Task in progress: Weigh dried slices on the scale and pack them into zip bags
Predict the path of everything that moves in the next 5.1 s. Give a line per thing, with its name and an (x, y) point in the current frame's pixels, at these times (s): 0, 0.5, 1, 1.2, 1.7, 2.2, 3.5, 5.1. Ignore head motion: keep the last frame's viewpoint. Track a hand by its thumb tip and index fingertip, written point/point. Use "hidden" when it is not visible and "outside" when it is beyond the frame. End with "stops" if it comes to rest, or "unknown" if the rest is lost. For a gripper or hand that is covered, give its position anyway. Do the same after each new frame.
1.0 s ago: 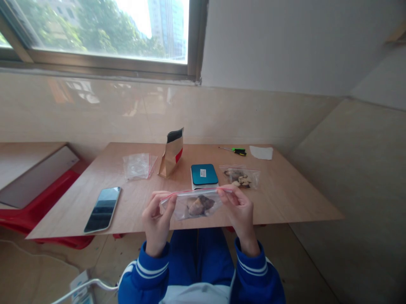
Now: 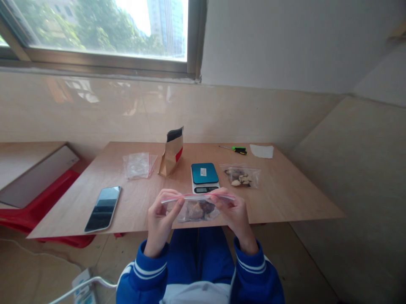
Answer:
clear zip bag of dried slices: (197, 209) (199, 209) (198, 209) (197, 207) (196, 207) (199, 202) (243, 189) (247, 192)
brown paper pouch with red label: (172, 153) (172, 153) (172, 153) (172, 153) (172, 153) (172, 153) (172, 153) (181, 172)
left hand: (182, 200)/(181, 201) (190, 203)/(191, 201) (189, 202)/(191, 202) (189, 200)/(190, 198) (192, 201)/(193, 200) (196, 193)/(196, 193) (164, 171)/(164, 169) (181, 188)/(181, 178)
right hand: (211, 196)/(208, 198) (211, 196)/(209, 190) (203, 199)/(203, 201) (203, 196)/(203, 199) (197, 199)/(197, 199) (200, 191)/(199, 193) (242, 184)/(245, 178) unknown

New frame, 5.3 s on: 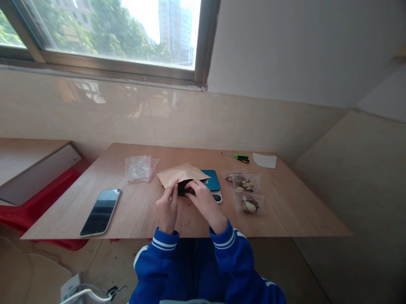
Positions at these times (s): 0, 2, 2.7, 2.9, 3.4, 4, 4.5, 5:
left hand: (177, 188)/(178, 180) (170, 186)/(170, 179) (168, 166)/(168, 163) (168, 167)/(169, 164) (170, 170)/(170, 166) (176, 189)/(175, 181) (170, 186)/(169, 179) (177, 189)/(176, 181)

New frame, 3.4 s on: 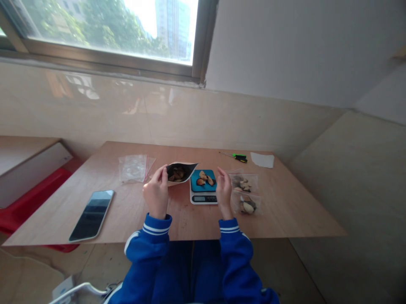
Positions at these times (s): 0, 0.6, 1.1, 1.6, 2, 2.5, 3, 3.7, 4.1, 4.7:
brown paper pouch with red label: (178, 174) (178, 181) (176, 180) (179, 180) (178, 180) (178, 180) (178, 180) (173, 162) (171, 161) (171, 159)
left hand: (165, 170)/(166, 167) (172, 191)/(171, 183) (165, 188)/(165, 180) (174, 190)/(172, 182) (171, 190)/(170, 182) (172, 190)/(170, 182) (168, 187)/(167, 180) (155, 151)/(155, 152) (154, 150)/(155, 152) (162, 161)/(149, 156)
right hand: (219, 176)/(215, 169) (168, 181)/(165, 176) (174, 184)/(170, 184) (171, 180)/(171, 174) (169, 182)/(167, 176) (174, 181)/(171, 175) (178, 189)/(173, 190) (199, 175)/(195, 173) (201, 173)/(197, 169) (208, 170)/(209, 169)

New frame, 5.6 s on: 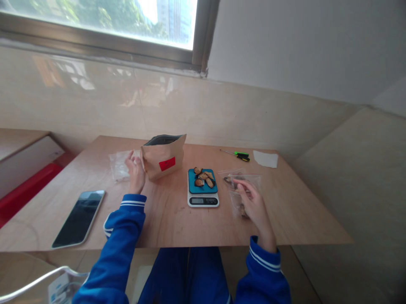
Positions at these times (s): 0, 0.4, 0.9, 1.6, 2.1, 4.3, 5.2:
clear zip bag with red seal: hidden (130, 166) (171, 181) (184, 203) (170, 199) (176, 201) (173, 200)
bunch of dried slices: (204, 179) (204, 179) (204, 179) (204, 179) (203, 179) (178, 193) (177, 196)
left hand: (139, 159)/(133, 151) (137, 172)/(137, 170) (175, 213)/(172, 201) (174, 218)/(176, 206) (162, 206)/(159, 194) (161, 197)/(162, 186) (155, 197)/(156, 192)
right hand: (239, 185)/(233, 181) (247, 198)/(240, 195) (184, 204)/(181, 194) (180, 211)/(184, 215) (199, 182)/(203, 171) (184, 178)/(178, 171) (200, 175)/(197, 165)

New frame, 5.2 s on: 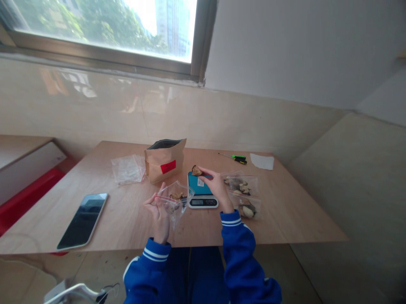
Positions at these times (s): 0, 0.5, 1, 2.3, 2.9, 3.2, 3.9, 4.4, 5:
clear zip bag with red seal: (175, 201) (176, 207) (180, 209) (192, 205) (194, 204) (195, 202) (196, 211) stops
bunch of dried slices: (178, 197) (178, 199) (182, 209) (192, 212) (195, 210) (196, 208) (196, 216) (194, 215) (193, 214)
left hand: (157, 198)/(158, 193) (157, 194)/(161, 190) (161, 192)/(171, 185) (171, 196)/(176, 197) (167, 196)/(170, 197) (168, 198)/(169, 195) (165, 203)/(167, 204) (163, 201)/(161, 202) (160, 202)/(160, 200)
right hand: (199, 177)/(197, 167) (183, 189)/(168, 180) (189, 190)/(188, 189) unknown

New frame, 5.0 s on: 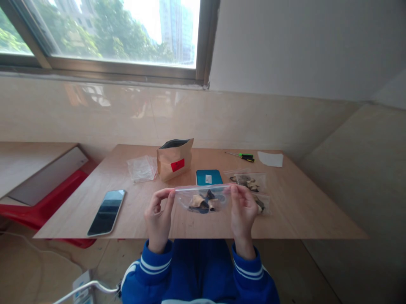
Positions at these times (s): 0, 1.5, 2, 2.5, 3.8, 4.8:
clear zip bag with red seal: (202, 200) (202, 201) (198, 203) (196, 203) (197, 210) (197, 213)
bunch of dried slices: (202, 203) (203, 205) (198, 204) (196, 205) (198, 213) (196, 217)
left hand: (173, 193)/(172, 192) (179, 195)/(180, 195) (175, 195)/(175, 195) (174, 196)/(174, 196) (182, 201)/(183, 203) (188, 206)/(189, 207)
right hand: (233, 186)/(229, 188) (224, 188)/(221, 188) (213, 193)/(210, 194) (214, 193)/(213, 193) (207, 199)/(205, 200) (199, 204)/(198, 206)

